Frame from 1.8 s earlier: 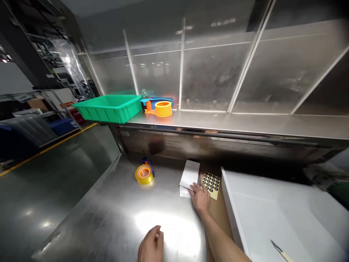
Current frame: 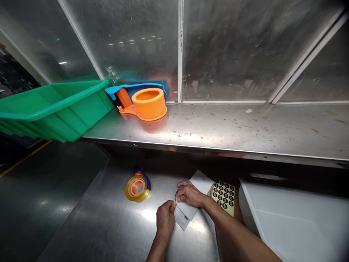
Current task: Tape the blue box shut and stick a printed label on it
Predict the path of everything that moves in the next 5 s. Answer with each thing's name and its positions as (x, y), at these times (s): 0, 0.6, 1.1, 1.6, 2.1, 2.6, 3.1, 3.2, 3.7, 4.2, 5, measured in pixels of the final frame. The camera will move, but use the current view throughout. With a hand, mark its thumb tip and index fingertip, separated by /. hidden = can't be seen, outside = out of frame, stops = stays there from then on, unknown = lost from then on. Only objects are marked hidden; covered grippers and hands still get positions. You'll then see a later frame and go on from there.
printed white label with QR code: (182, 218) (177, 210) (174, 206) (166, 213) (193, 227) (207, 216) (208, 218) (209, 218) (206, 215) (209, 201) outside
white paper strip: (197, 189) (198, 193) (197, 198) (195, 184) (199, 182) stops
yellow sheet of round black stickers: (224, 196) (224, 196) (224, 196) (224, 196) (217, 197) (215, 203) (214, 201) (214, 201) (218, 201) (225, 194) (225, 194)
round black sticker: hidden hidden hidden hidden hidden hidden hidden hidden (218, 213) (224, 214) hidden
left hand: (174, 205)/(177, 210) (178, 208)/(173, 200) (177, 208)/(173, 204) (170, 210)/(167, 208) (194, 222)/(193, 207) (215, 210)/(214, 215) (216, 210)/(215, 214) (217, 210)/(216, 214) (216, 210)/(214, 214) (213, 194)/(212, 199) outside
right hand: (177, 202)/(177, 198) (179, 198)/(180, 196) (185, 198)/(186, 195) (197, 175)/(197, 171) (218, 211)/(218, 205) (221, 222)/(218, 210) (220, 217)/(217, 216) (219, 216)/(217, 217) (218, 212)/(218, 214) (228, 212)/(223, 216) unknown

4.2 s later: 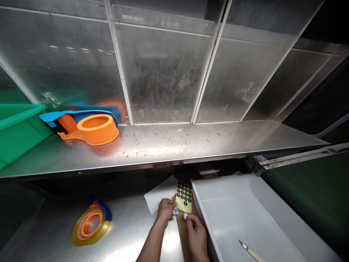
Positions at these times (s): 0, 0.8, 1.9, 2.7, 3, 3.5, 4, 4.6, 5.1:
printed white label with QR code: (174, 209) outside hidden hidden hidden hidden hidden hidden hidden

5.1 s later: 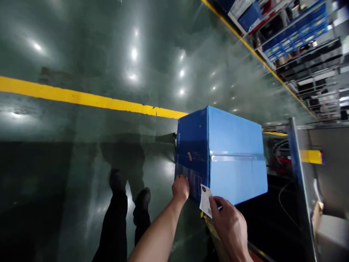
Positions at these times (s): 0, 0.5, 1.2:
printed white label with QR code: (206, 201) (204, 193) (187, 179)
right hand: (212, 198)/(210, 201) (210, 192)/(208, 194) (186, 182)/(189, 181)

